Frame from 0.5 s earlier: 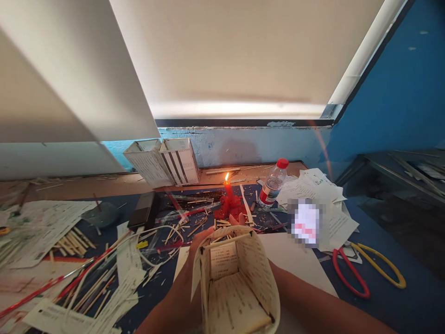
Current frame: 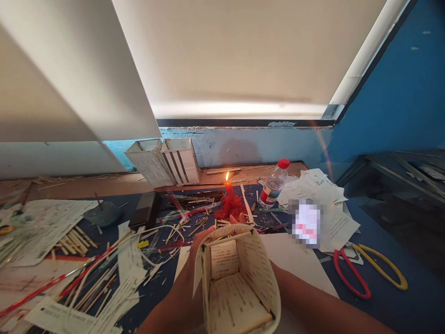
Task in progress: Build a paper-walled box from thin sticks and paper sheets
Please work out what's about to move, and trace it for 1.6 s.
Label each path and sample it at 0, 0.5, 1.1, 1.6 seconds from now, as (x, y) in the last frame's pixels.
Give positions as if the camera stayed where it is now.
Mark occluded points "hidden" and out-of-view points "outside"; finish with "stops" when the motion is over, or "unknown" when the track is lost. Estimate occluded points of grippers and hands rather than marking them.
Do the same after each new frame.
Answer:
stick-frame box wrapped in printed paper: hidden hidden (209, 268) (201, 284)

